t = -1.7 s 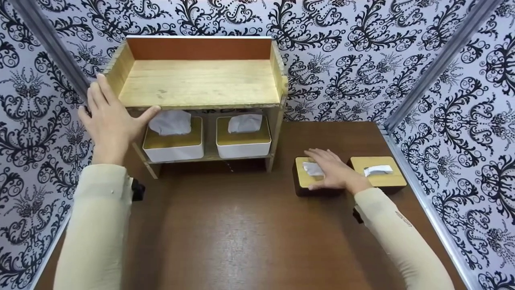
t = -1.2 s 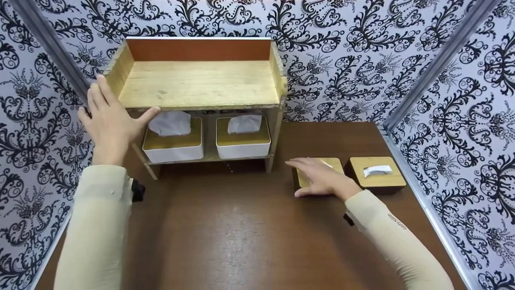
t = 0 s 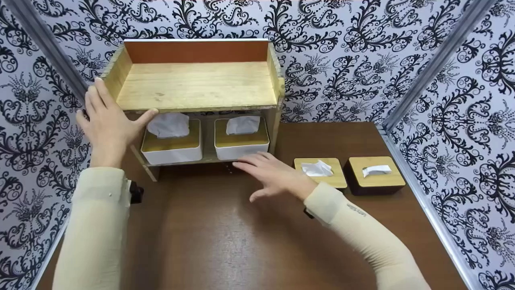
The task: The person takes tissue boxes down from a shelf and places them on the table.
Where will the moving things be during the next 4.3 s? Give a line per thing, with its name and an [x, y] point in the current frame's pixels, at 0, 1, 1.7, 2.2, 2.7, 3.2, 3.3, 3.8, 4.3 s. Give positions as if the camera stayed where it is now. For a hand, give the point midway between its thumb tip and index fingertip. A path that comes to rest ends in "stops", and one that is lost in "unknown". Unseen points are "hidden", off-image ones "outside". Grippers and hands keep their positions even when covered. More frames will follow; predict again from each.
right hand: [243, 184] [221, 148] [219, 140] unknown

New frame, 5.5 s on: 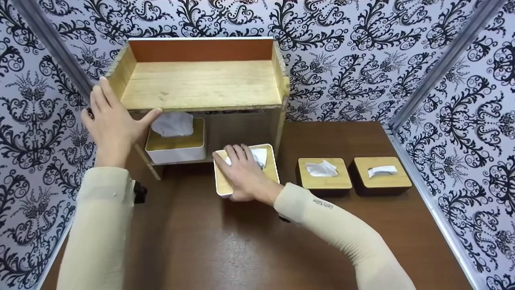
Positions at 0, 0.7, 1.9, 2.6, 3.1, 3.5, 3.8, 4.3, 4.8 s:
white tissue box with wooden lid: [245, 171] [263, 187] [293, 207] [314, 214] [336, 214] [358, 214] [373, 214] [389, 214] [391, 215]
right hand: [223, 178] [240, 194] [268, 213] [289, 219] [311, 219] [335, 220] [348, 219] [363, 216] [371, 217]

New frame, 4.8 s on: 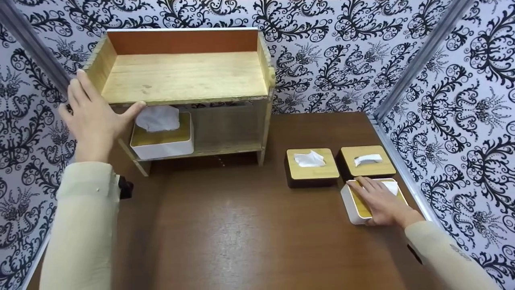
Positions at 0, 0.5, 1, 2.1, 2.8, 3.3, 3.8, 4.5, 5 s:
right hand: [358, 204] [365, 205] [361, 207] [299, 192] [245, 185] [222, 173] [203, 158] [189, 139] [180, 135]

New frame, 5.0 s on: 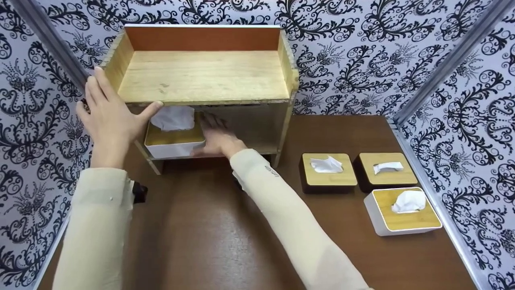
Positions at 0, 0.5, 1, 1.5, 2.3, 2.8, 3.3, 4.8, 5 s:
white tissue box with wooden lid: [175, 134] [175, 134] [180, 134] [193, 135] [196, 137] [205, 142] [215, 153] [247, 186] [254, 190]
right hand: [195, 135] [192, 133] [198, 134] [204, 137] [204, 147] [216, 153] [221, 155] [253, 189] [260, 192]

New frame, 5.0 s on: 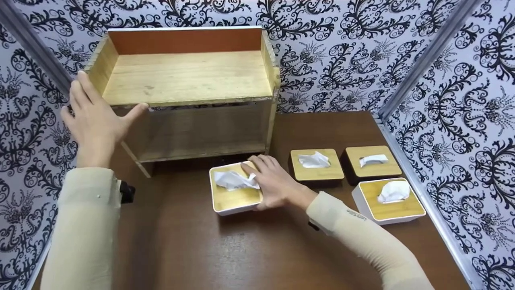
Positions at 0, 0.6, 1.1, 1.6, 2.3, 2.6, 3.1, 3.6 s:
white tissue box with wooden lid: [243, 187] [263, 198] [281, 205] [304, 205] [327, 205] [331, 204] stops
right hand: [249, 189] [267, 200] [284, 208] [305, 208] [328, 208] [331, 208] stops

